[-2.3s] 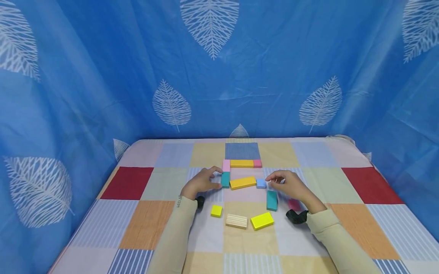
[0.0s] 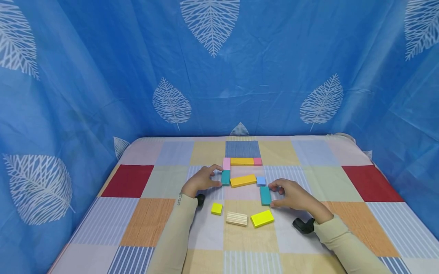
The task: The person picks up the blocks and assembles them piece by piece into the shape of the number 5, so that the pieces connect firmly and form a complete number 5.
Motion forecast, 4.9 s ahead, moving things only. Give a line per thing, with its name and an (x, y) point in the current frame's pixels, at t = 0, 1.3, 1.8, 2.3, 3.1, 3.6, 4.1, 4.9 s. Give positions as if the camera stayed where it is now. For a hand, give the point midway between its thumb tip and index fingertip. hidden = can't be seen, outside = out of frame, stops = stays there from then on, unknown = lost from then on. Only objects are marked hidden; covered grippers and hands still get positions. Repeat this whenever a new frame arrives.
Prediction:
right hand: (271, 199) (268, 197) (269, 198) (269, 196) (265, 203) (265, 213) (265, 220) (263, 217)

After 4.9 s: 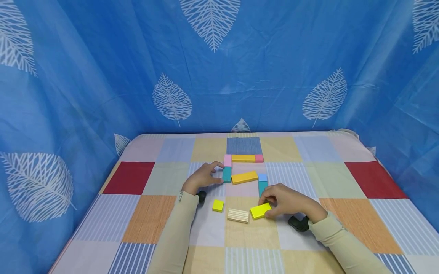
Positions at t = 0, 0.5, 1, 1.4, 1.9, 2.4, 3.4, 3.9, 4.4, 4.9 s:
long yellow block: (261, 211) (260, 208) (259, 207) (259, 207) (258, 206) (258, 206) (251, 204) stops
right hand: (264, 214) (264, 211) (263, 210) (262, 209) (263, 209) (263, 209) (250, 208) (243, 214) stops

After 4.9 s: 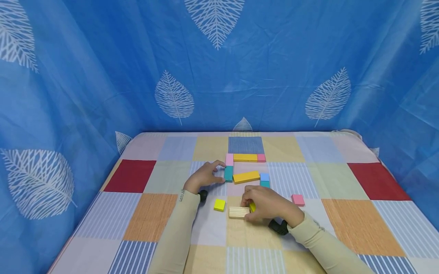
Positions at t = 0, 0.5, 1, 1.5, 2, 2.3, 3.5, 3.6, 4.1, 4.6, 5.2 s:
left hand: (227, 175) (227, 174) (227, 174) (227, 174) (227, 174) (227, 174) (224, 166) (222, 169) (221, 187) (219, 204) (216, 207)
right hand: (247, 216) (247, 212) (248, 212) (248, 212) (247, 209) (249, 203) (284, 191) (287, 191) (299, 194) (301, 200) (302, 202)

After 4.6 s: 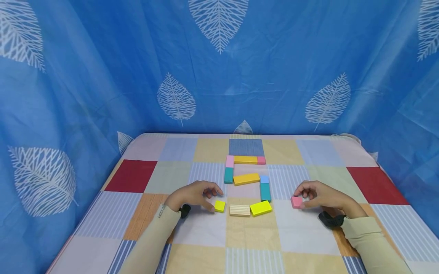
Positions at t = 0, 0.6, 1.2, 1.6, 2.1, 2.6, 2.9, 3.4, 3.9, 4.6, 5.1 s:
small pink square block: (297, 202) (297, 203) (297, 202) (298, 202) (297, 202) (296, 199) (293, 199) (285, 197) (278, 195) (266, 192) (256, 192)
right hand: (300, 202) (302, 204) (303, 204) (303, 205) (303, 204) (301, 200) (296, 199) (289, 198) (282, 196) (269, 194) (260, 194)

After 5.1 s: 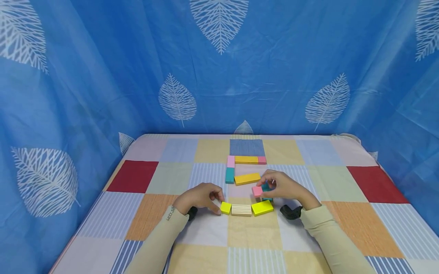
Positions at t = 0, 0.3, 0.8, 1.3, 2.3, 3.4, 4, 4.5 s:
small pink square block: (257, 191) (254, 191) (249, 191) (242, 192) (231, 193) stops
right hand: (261, 193) (258, 193) (252, 193) (245, 194) (234, 195) (238, 190) (254, 192) (265, 194)

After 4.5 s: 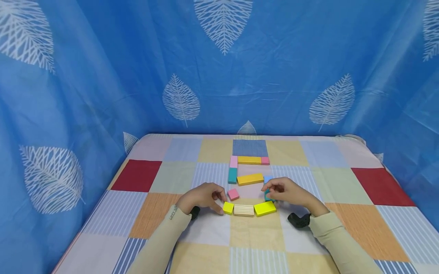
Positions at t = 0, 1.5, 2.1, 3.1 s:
small pink square block: (233, 194) (233, 194) (233, 194) (224, 194)
left hand: (226, 210) (224, 205) (231, 193) (224, 195)
right hand: (267, 195) (272, 208) stops

